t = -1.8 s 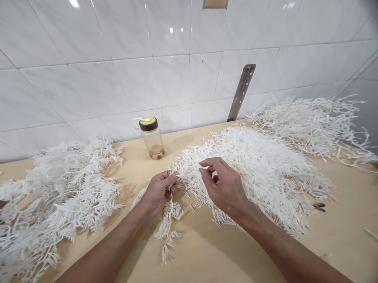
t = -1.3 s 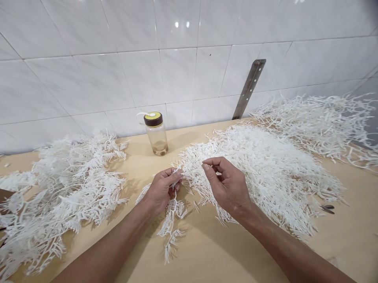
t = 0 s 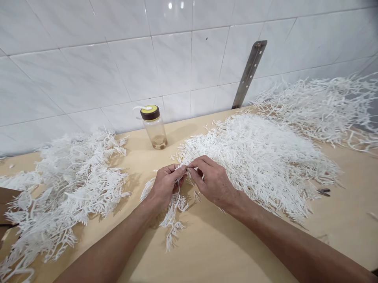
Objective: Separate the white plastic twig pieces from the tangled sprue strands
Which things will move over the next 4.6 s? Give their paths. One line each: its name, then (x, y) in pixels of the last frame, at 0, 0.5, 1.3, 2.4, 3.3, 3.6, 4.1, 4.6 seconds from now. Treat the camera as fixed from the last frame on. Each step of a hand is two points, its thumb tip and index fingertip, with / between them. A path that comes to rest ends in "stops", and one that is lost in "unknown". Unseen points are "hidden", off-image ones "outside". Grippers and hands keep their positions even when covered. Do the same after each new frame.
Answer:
small white plastic twig piece: hidden (191, 171) (208, 159) hidden hidden hidden hidden hidden
right hand: (193, 168)/(189, 170) (194, 170)/(191, 173) (207, 162)/(205, 161) (195, 169)/(199, 176) (197, 167)/(200, 171) (199, 166)/(200, 166) (192, 175)/(190, 181) (191, 176)/(190, 179)

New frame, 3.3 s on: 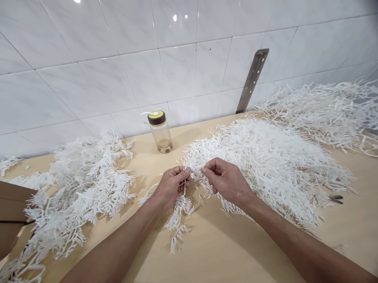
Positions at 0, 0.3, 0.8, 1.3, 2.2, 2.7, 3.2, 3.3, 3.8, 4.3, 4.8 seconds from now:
left hand: (194, 169)/(188, 177) (193, 169)/(188, 177) (196, 170)/(191, 178) (197, 168)/(191, 180) (200, 171)/(191, 182) (192, 167)/(188, 177) (196, 169)/(191, 178) (197, 169)/(191, 178) (195, 170)/(190, 180) (195, 168)/(190, 176) (199, 169)/(197, 182)
right hand: (202, 169)/(205, 174) (204, 169)/(205, 169) (197, 178)/(195, 183) (196, 179)/(195, 182) (198, 180)/(200, 184) (208, 168)/(209, 169) (197, 179)/(195, 178) (197, 179)/(196, 179) (197, 180)/(197, 182) (200, 176)/(200, 179) (212, 162)/(210, 164)

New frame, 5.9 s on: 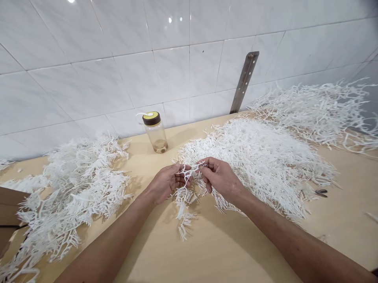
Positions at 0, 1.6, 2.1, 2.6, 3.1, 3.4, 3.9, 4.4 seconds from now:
white plastic branched sprue strand: (184, 195) (178, 181) (179, 182) (179, 179) (179, 180) (180, 181) (177, 182) (175, 183)
left hand: (183, 163)/(190, 169) (191, 176)/(187, 181) (185, 172)/(183, 177) (189, 177)/(189, 181) (190, 177)/(192, 184) (188, 183)/(189, 180) (183, 175)/(183, 172) (184, 171)/(180, 179)
right hand: (201, 169)/(199, 170) (191, 185)/(201, 193) (196, 166)/(197, 178) (194, 167)/(193, 182) (195, 169)/(198, 177) (194, 170)/(196, 176) stops

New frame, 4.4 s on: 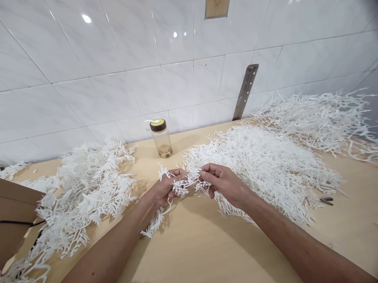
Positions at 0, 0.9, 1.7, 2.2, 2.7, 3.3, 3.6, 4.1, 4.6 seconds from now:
left hand: (189, 174)/(185, 182) (190, 174)/(189, 180) (193, 175)/(190, 177) (196, 181)/(193, 180) (199, 181)/(193, 183) (200, 189)/(198, 190) (193, 175)/(189, 189) (198, 178)/(192, 179) (194, 171)/(188, 180)
right hand: (200, 173)/(200, 178) (208, 171)/(207, 173) (197, 183)/(199, 186) (199, 177)/(198, 184) (196, 180)/(197, 179) (200, 179)/(201, 183) (198, 177)/(200, 182) (198, 178)/(198, 179) (198, 178)/(196, 179)

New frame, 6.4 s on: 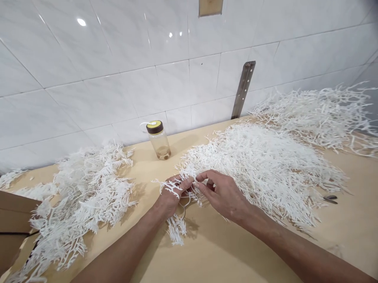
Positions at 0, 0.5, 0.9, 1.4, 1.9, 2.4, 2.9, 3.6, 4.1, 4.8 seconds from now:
left hand: (194, 178)/(192, 185) (194, 177)/(190, 184) (192, 177)/(189, 182) (190, 177)/(187, 186) (190, 178)/(185, 189) (192, 180)/(194, 183) (191, 177)/(189, 180) (195, 179)/(194, 184) (196, 179)/(194, 185) (191, 175)/(190, 182)
right hand: (199, 184)/(198, 183) (196, 188)/(195, 195) (208, 179)/(209, 185) (208, 179)/(207, 184) (196, 182)/(193, 180) (194, 183)/(194, 185) (196, 181)/(197, 186) (193, 181)/(196, 185) (192, 181)/(198, 186) (192, 183)/(195, 183)

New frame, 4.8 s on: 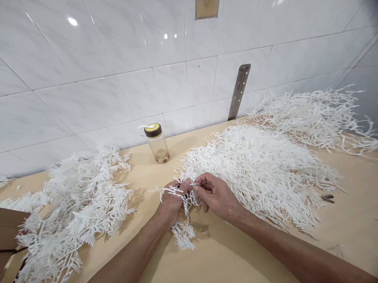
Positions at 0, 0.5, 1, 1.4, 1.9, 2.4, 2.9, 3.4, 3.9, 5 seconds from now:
small white plastic twig piece: (196, 184) (190, 193) (206, 176) hidden hidden hidden hidden hidden hidden hidden
right hand: (193, 187)/(196, 187) (192, 193)/(191, 200) (209, 178)/(203, 177) (200, 184)/(195, 181) (195, 185)/(196, 184) (195, 185)/(197, 190) (196, 185)/(194, 184) (197, 185)/(196, 190) (202, 183)/(202, 190) (204, 178)/(200, 174)

